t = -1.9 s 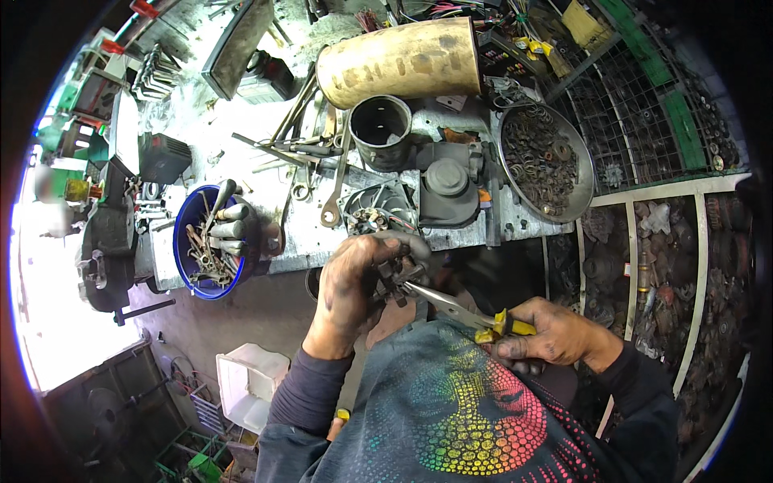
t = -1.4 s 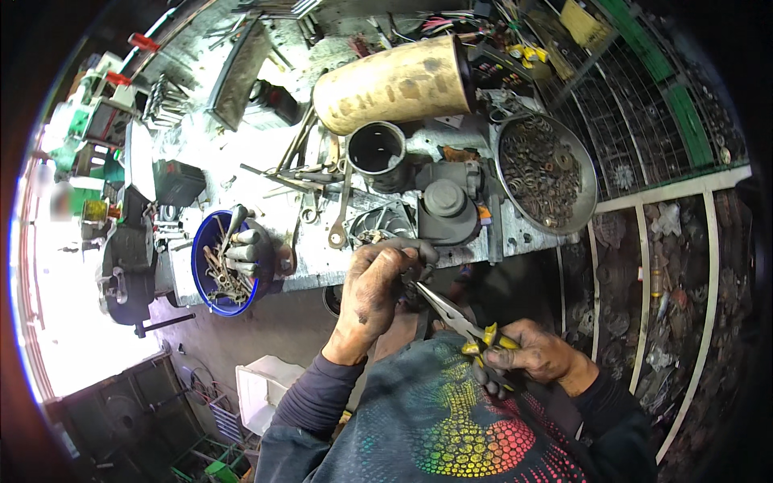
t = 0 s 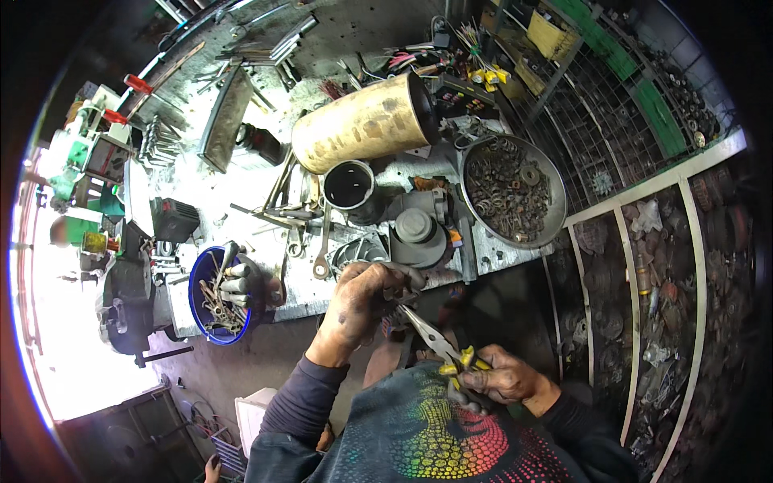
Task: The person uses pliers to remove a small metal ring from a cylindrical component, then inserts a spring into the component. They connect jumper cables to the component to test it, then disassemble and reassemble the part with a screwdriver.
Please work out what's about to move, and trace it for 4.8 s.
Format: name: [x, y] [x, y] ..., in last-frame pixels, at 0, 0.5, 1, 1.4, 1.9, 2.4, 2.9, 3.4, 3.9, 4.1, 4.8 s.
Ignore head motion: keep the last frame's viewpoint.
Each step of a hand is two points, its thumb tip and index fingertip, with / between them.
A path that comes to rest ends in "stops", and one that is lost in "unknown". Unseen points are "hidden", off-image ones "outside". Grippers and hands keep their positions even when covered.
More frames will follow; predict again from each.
yellow-handled needle-nose pliers: [455, 356] [454, 350] [459, 335] [466, 323] [535, 262] [491, 299] [489, 289] [494, 294] [497, 299] [517, 283] [515, 282]
round metal brush holder assembly: [396, 302] [402, 284] [410, 265] [409, 251] [384, 239] [409, 267] [394, 283] [404, 289] [410, 294] [415, 286] [414, 322]
left hand: [394, 274]/[410, 282] [393, 256]/[413, 260] [383, 244]/[424, 232] [377, 234]/[421, 212] [334, 227]/[383, 198] [377, 267]/[399, 232] [453, 334]/[415, 249] [465, 310]/[421, 263] [468, 293]/[430, 268] [466, 312]/[431, 254] [440, 339]/[446, 292]
right hand: [462, 377]/[450, 385] [480, 367]/[445, 375] [484, 347]/[444, 359] [496, 340]/[473, 370] [537, 307]/[520, 317] [499, 337]/[498, 311] [521, 329]/[514, 289] [525, 331]/[519, 294] [518, 328]/[524, 306] [550, 298]/[547, 280] [578, 251]/[583, 246]

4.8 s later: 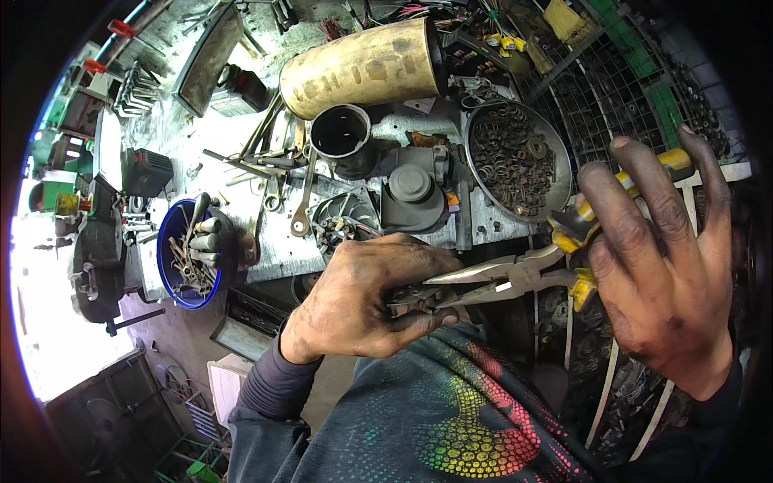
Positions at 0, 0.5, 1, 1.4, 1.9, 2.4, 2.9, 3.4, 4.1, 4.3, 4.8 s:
yellow-handled needle-nose pliers: [550, 268] [549, 278] [552, 235] [512, 158] stops
round metal brush holder assembly: [411, 301] [413, 294] [400, 262] [440, 287] [447, 277] [456, 295] [469, 321] [470, 319] [462, 287] [459, 285] [452, 288]
left hand: [440, 322]/[452, 267] [426, 311]/[455, 266] [436, 278]/[431, 238] [488, 318]/[466, 247] [414, 243]/[428, 198] [431, 254]/[447, 217] [446, 334]/[453, 253] [453, 343]/[455, 261] [428, 271]/[440, 217] [432, 261]/[443, 215] [425, 293]/[425, 220]
right hand: [613, 241]/[620, 236] [600, 280]/[620, 266] [583, 256]/[584, 229] [514, 184]/[523, 162] [469, 298]/[441, 236] [460, 299]/[451, 253] [482, 324]/[465, 285] [498, 331]/[473, 293] [463, 307]/[455, 257] [459, 301]/[453, 253] [450, 314]/[440, 261]

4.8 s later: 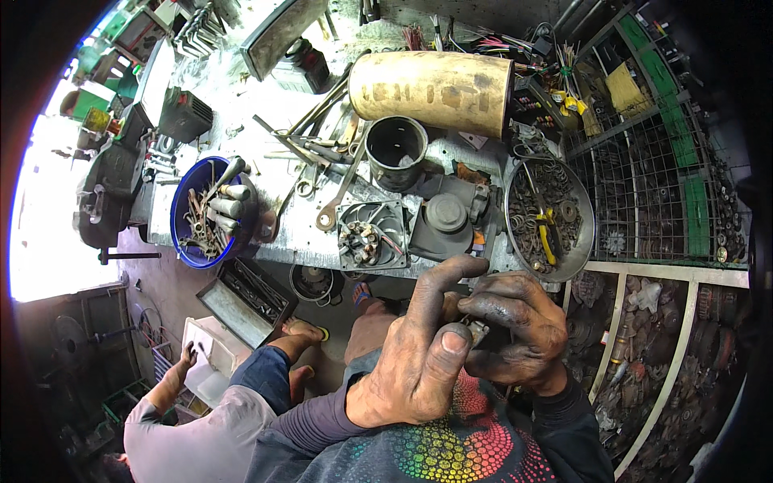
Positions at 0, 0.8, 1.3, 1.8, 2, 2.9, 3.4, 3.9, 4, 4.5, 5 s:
round metal brush holder assembly: [471, 328] [459, 327] [443, 320] [433, 316] [420, 307] [414, 313] [416, 320] [455, 322] [453, 322] [464, 316] [470, 326]
small coiled metal spring: hidden hidden hidden hidden hidden hidden hidden hidden hidden [506, 303] [488, 317]
left hand: [455, 331]/[463, 258] [432, 305]/[456, 258] [407, 266]/[451, 252] [385, 247]/[441, 248] [391, 253]/[438, 259] [389, 270]/[415, 271] [404, 281]/[418, 284] [449, 294]/[462, 302] [449, 297]/[460, 305] [461, 300]/[464, 306] [489, 317]/[493, 316]
right hand: [457, 349]/[467, 300] [461, 336]/[464, 296] [447, 333]/[454, 287] [450, 310]/[448, 266] [451, 345]/[455, 282] [424, 341]/[420, 307] [427, 344]/[435, 313] [507, 287]/[511, 273] [503, 288]/[509, 281] [505, 311]/[506, 294] [487, 327]/[491, 303]

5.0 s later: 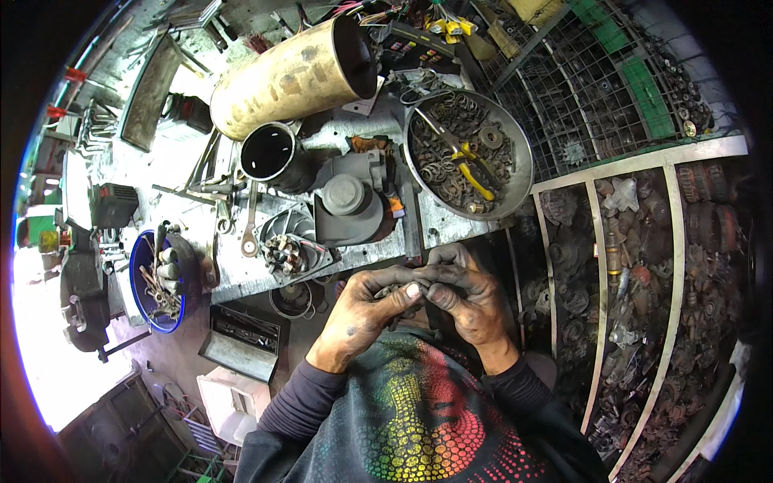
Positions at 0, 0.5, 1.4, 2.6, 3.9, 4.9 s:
yellow-handled needle-nose pliers: [461, 151] [460, 152] [393, 299] [365, 259] [508, 282] [453, 238]
round metal brush holder assembly: [405, 302] [379, 293] [313, 248] [316, 223] [317, 261] [390, 297]
small coiled metal spring: [423, 286] [405, 282] [340, 212] hidden [344, 238] [421, 266]
left hand: [419, 286]/[430, 282] [390, 284]/[398, 260] [344, 240]/[326, 218] [303, 168]/[310, 166] [340, 249]/[343, 227] [413, 283]/[400, 262]
right hand: [425, 297]/[420, 270] [467, 178]/[481, 164] [390, 336]/[377, 310] [350, 295]/[359, 275] [477, 293]/[488, 255] [428, 261]/[421, 245]

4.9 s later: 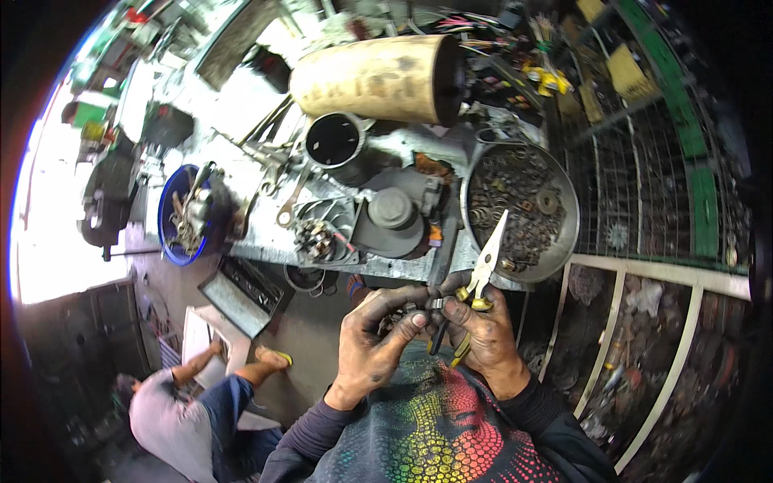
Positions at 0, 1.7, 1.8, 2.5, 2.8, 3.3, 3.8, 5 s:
yellow-handled needle-nose pliers: [476, 290] [185, 337] [180, 335] [87, 287] [94, 255] [97, 245] [108, 223] [103, 204]
round metal brush holder assembly: [399, 320] [161, 397] [163, 399] [106, 345] [97, 294] [81, 274] [91, 225] hidden
left hand: [424, 316]/[420, 292] [153, 392]/[155, 380] [156, 393]/[157, 385] [103, 341]/[107, 337] [96, 291]/[100, 290] [81, 268]/[83, 268] [90, 226]/[93, 222] [102, 197]/[104, 194]
right hand: [446, 301]/[445, 283] [179, 350]/[178, 337] [176, 349]/[174, 331] [87, 296]/[85, 291] [90, 260]/[92, 253] [92, 251]/[97, 241] [101, 231]/[107, 219] [98, 213]/[99, 207]

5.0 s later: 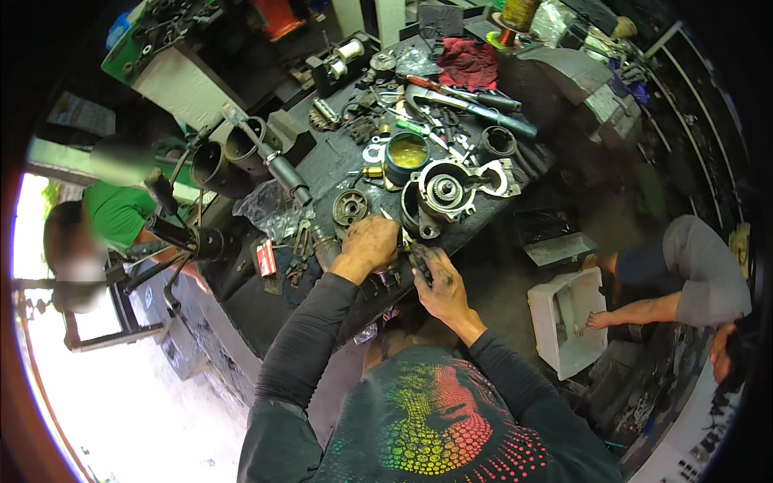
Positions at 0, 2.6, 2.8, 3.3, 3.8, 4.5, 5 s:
yellow-handled needle-nose pliers: [411, 246] [411, 246] [411, 246] [411, 246] [411, 246] [463, 283] [450, 281]
left hand: [386, 246]/[384, 239] [389, 245]/[382, 239] [396, 214]/[393, 214] [396, 204]/[394, 204] [373, 215]/[372, 211] [385, 237]/[379, 228] [385, 234]/[380, 221]

